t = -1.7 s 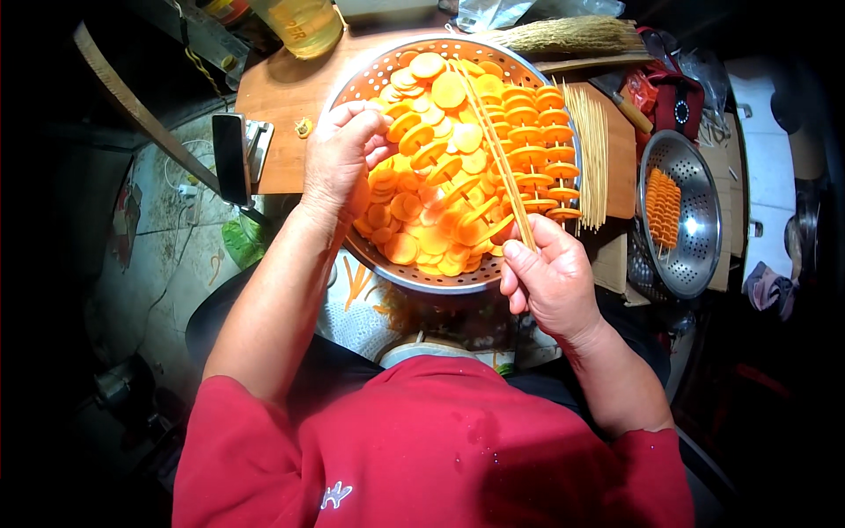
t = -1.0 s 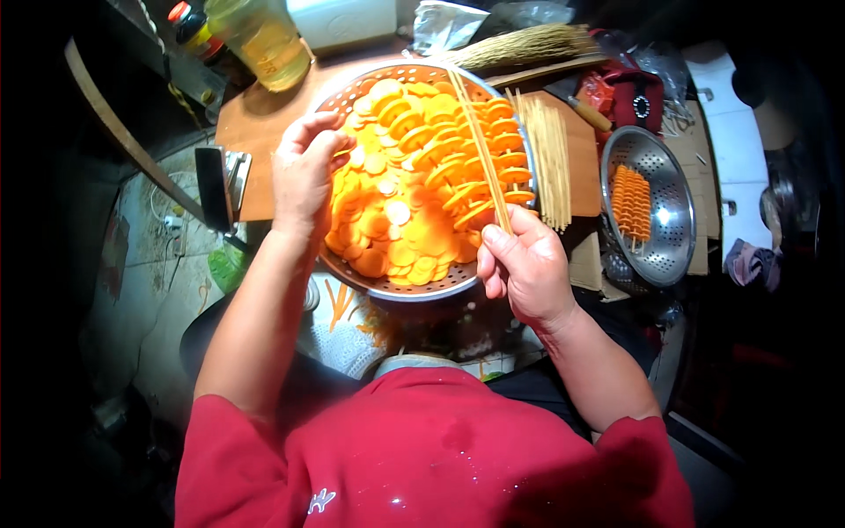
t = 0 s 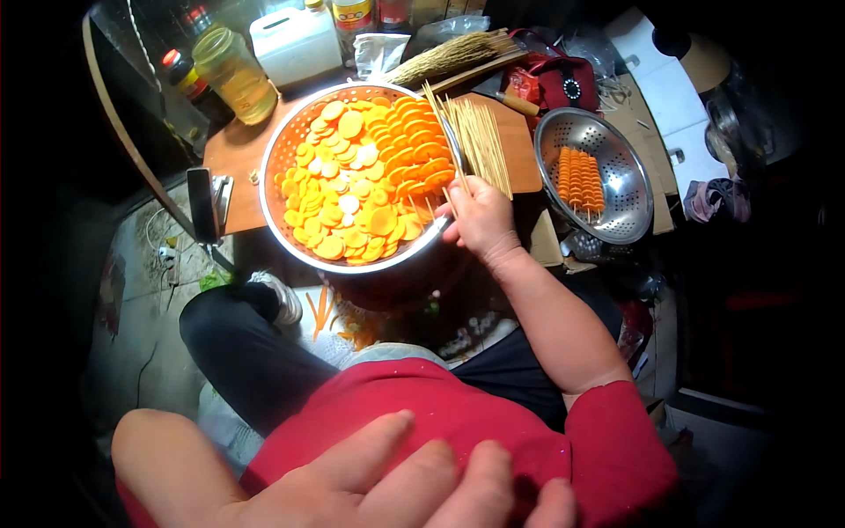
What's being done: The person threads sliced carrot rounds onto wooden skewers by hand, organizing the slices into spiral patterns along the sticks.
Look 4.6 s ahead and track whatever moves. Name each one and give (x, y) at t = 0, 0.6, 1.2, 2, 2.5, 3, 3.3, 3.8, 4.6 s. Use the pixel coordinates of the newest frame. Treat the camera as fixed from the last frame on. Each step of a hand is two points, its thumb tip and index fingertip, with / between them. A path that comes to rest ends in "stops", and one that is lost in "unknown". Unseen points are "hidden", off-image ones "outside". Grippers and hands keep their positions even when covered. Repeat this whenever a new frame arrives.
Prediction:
small bunch of wooden skewers: (445, 143) (413, 132) (409, 122) (375, 156) (362, 183) (364, 140) (368, 140) (373, 139) (403, 118)
left hand: (489, 504)/(546, 482) (586, 504)/(651, 481) (324, 267)/(324, 261) (402, 248)/(387, 223) (363, 166)/(366, 171) (337, 158)/(326, 125) (341, 176)/(323, 153) (318, 178)/(315, 158) (345, 191)/(352, 179)
right hand: (454, 187)/(447, 191) (446, 185)/(437, 191) (440, 179)/(433, 187) (422, 202)/(413, 210) (392, 218)/(381, 214) (403, 187)/(391, 186) (404, 185)/(392, 183) (410, 186)/(396, 184) (434, 169)/(420, 167)

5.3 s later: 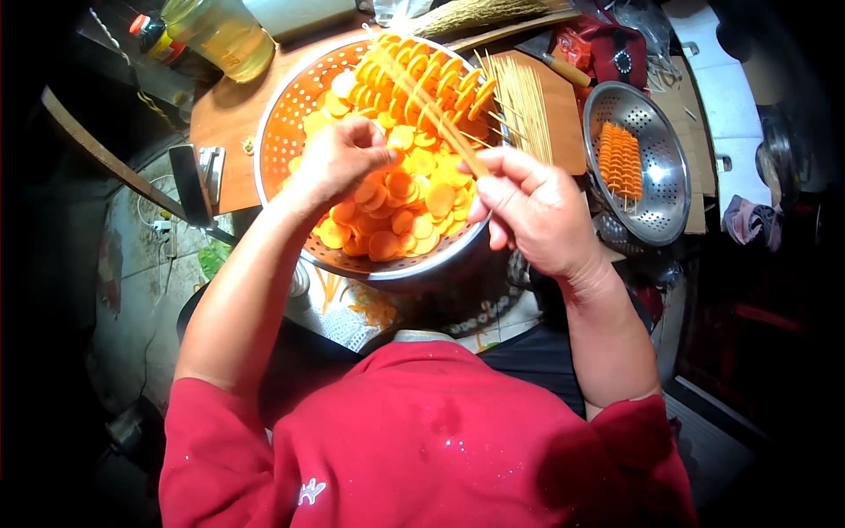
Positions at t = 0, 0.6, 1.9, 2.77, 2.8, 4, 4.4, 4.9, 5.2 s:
small bunch of wooden skewers: (433, 112) (413, 140) (450, 110) (500, 99) (489, 102) (449, 118) (454, 115) (504, 94) (482, 101)
wooden skewer with carrot slices: hidden (397, 160) (403, 121) (441, 101) (432, 107) (397, 135) (403, 133) (441, 92) (409, 112)
round carrot slice: hidden (345, 106) (448, 166) (491, 152) (485, 157) (438, 175) (441, 170) (484, 143) (466, 160)
round carrot slice: hidden hidden hidden (426, 138) (412, 122) (413, 148) (422, 147) (464, 118) (443, 137)
left hand: (394, 151)/(383, 153) (336, 113)/(335, 105) (441, 183)/(436, 166) (425, 148)/(417, 140) (415, 132)/(408, 125) (407, 158)/(403, 147) (415, 167)/(412, 147) (436, 200)/(429, 186) (375, 113)/(369, 111)
right hand: (486, 179)/(463, 170) (451, 210)/(447, 197) (460, 187)/(454, 186) (511, 173)/(497, 169) (505, 178)/(492, 176) (456, 191)/(450, 192) (459, 187)/(455, 190) (500, 163)/(489, 161) (489, 179)/(473, 176)

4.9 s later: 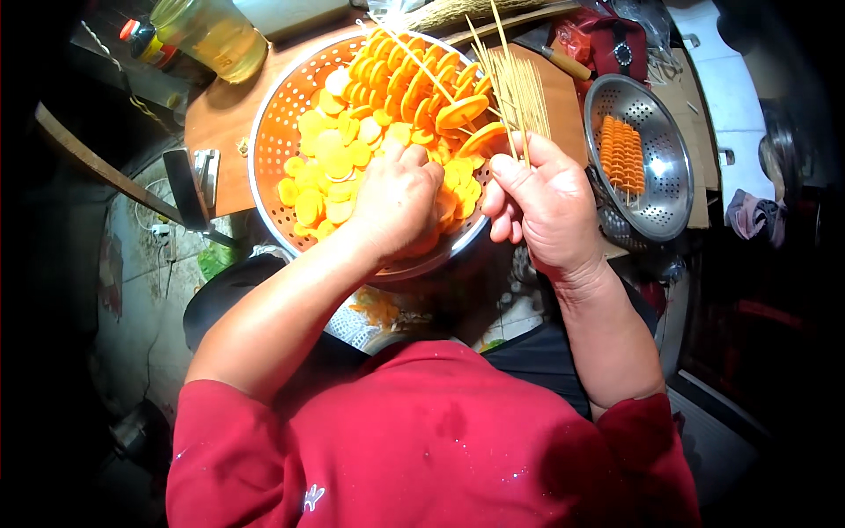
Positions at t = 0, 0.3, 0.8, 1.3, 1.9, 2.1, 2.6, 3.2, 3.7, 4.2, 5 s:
small bunch of wooden skewers: (503, 86) (480, 94) (440, 115) (451, 118) (448, 107) (448, 108) (446, 112) (452, 100) (478, 85) (450, 107) (419, 128)
wooden skewer with carrot slices: (437, 86) (405, 107) (378, 138) (392, 142) (396, 132) (396, 133) (396, 134) (393, 114) (415, 89) (396, 128) (367, 158)
round carrot slice: (483, 137) (465, 156) (444, 178) (453, 177) (436, 169) (437, 170) (435, 169) (439, 156) (460, 141) (441, 164) hidden
round carrot slice: (462, 112) (440, 132) (416, 160) (425, 163) (416, 147) (415, 148) (412, 147) (415, 131) (440, 115) (418, 141) hidden
round carrot slice: hidden hidden (299, 88) (320, 88) (396, 133) (396, 133) (385, 123) (399, 116) (421, 98) (396, 127) hidden
round carrot slice: hidden hidden hidden hidden hidden hidden hidden hidden hidden (338, 166) (294, 103)
left hand: (435, 197)/(428, 182) (370, 108)/(363, 106) (296, 98)/(292, 93) (324, 97)/(316, 96) (391, 146)/(387, 136) (391, 146)/(387, 136) (381, 132)/(375, 128) (387, 133)/(381, 119) (336, 154)/(327, 133) (334, 161)/(327, 158) (291, 110)/(289, 104)
right hand: (500, 159)/(488, 156) (489, 175)/(473, 172) (461, 193)/(454, 188) (463, 194)/(459, 190) (454, 185)/(446, 181) (453, 186)/(447, 184) (452, 186)/(445, 186) (457, 173)/(450, 176) (480, 159)/(466, 160) (464, 181)/(452, 180) (437, 205)/(435, 206)

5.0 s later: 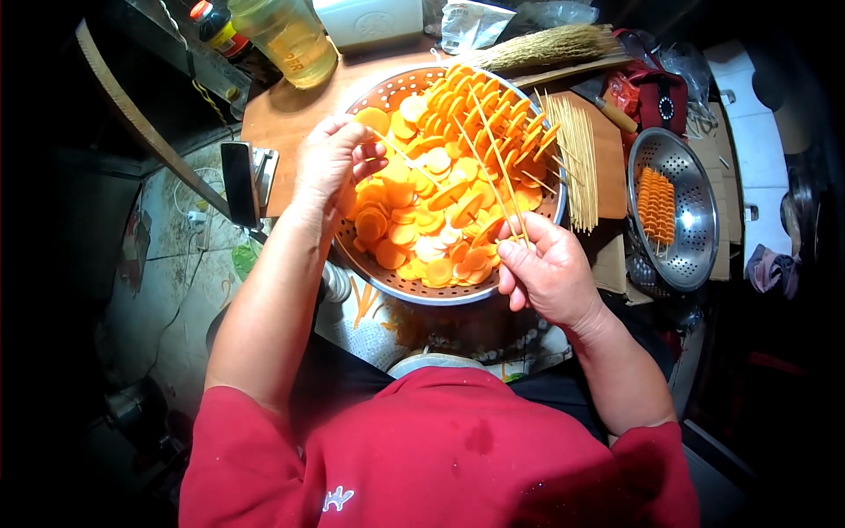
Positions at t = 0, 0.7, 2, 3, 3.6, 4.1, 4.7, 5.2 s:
small bunch of wooden skewers: (494, 169) (508, 160) (490, 171) (554, 133) (552, 146) (545, 144) (509, 161) (505, 164)
wooden skewer with carrot slices: (442, 189) (456, 173) (442, 190) (496, 133) (492, 147) (484, 147) (449, 175) (450, 182)
round carrot slice: (371, 123) (441, 151) (428, 174) hidden hidden hidden hidden hidden
round carrot slice: hidden hidden (371, 123) (475, 93) (465, 112) (458, 112) hidden hidden
left hand: (368, 129)/(365, 123) (436, 163)/(427, 153) (368, 128)/(363, 120) (402, 140)/(400, 128) (420, 177)/(407, 171) (423, 147)/(417, 149) (378, 118)/(374, 107) (380, 120)/(374, 110)
right hand: (502, 242)/(499, 242) (510, 233)/(501, 234) (499, 244)/(494, 239) (544, 201)/(536, 203) (546, 215)/(532, 214) (539, 212)/(529, 212) (515, 235)/(507, 230) (509, 241)/(503, 242)

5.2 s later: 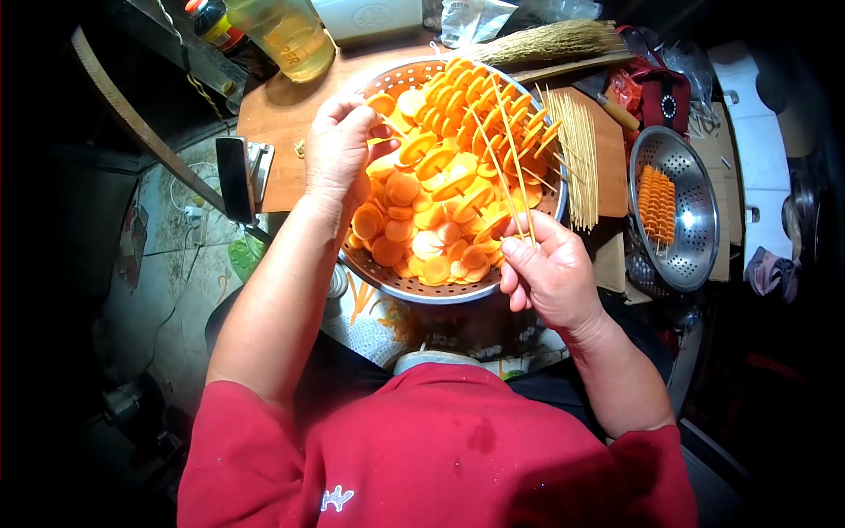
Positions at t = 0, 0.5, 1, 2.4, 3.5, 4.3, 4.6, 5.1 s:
small bunch of wooden skewers: (506, 161) (514, 160) (558, 138) (529, 159) (531, 157) (567, 72) (562, 72) (553, 76)
wooden skewer with carrot slices: (449, 178) (453, 171) (492, 136) (465, 174) (466, 170) (510, 86) (508, 90) (501, 85)
round carrot slice: (379, 106) (413, 122) (456, 82) hidden hidden hidden hidden hidden
round carrot slice: hidden hidden hidden (395, 100) (411, 108) hidden hidden hidden
left hand: (377, 114)/(371, 104) (404, 126)/(399, 124) (403, 145)/(407, 136) (388, 108)/(387, 95) (399, 100)/(400, 102) (386, 117)/(385, 104) (388, 125)/(388, 112) (392, 130)/(391, 121)
right hand: (509, 240)/(503, 241) (509, 236)/(501, 236) (547, 209)/(536, 208) (529, 237)/(519, 234) (527, 239)/(518, 239) (575, 128)/(567, 135) stops

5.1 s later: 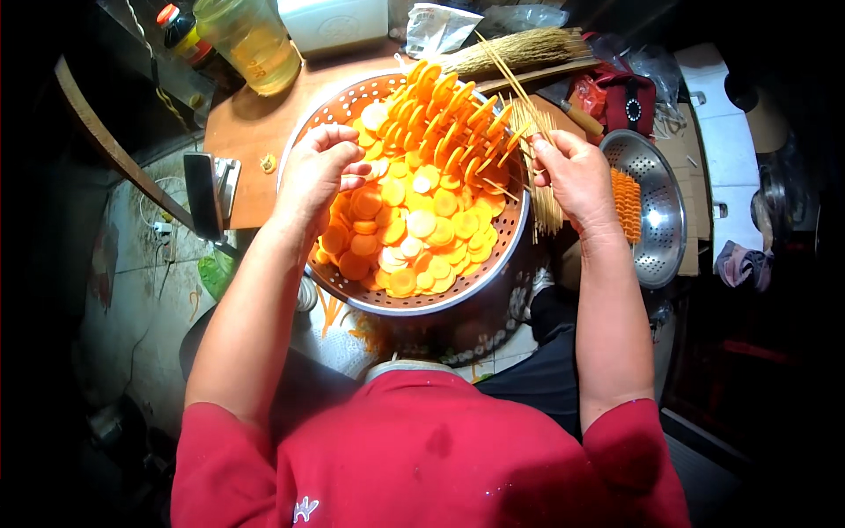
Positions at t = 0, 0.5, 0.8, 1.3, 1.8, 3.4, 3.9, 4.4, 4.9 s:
small bunch of wooden skewers: (515, 87) (518, 111) (489, 127) (436, 174) (458, 144) (441, 183) (455, 165) (463, 154) (491, 151)
single wooden skewer: hidden hidden hidden (421, 181) (445, 163) (426, 205) (442, 209) (445, 200) (446, 156)
round carrot slice: hidden hidden hidden hidden hidden (372, 152) (416, 174) (448, 194) (483, 201)
left hand: (355, 146)/(354, 138) (364, 164)/(364, 154) (378, 193)/(380, 190) (384, 200)/(376, 196) (408, 188)/(401, 174) (367, 157)/(366, 156) (413, 190)/(410, 180) (441, 212)/(437, 196) (442, 239)/(430, 213)
right hand: (535, 140)/(528, 145) (548, 154)/(545, 154) (515, 180)/(507, 185) (478, 230)/(473, 234) (499, 219)/(485, 219) (474, 244)/(465, 246) (476, 239)/(467, 247) (478, 227)/(468, 233) (501, 218)/(487, 219)

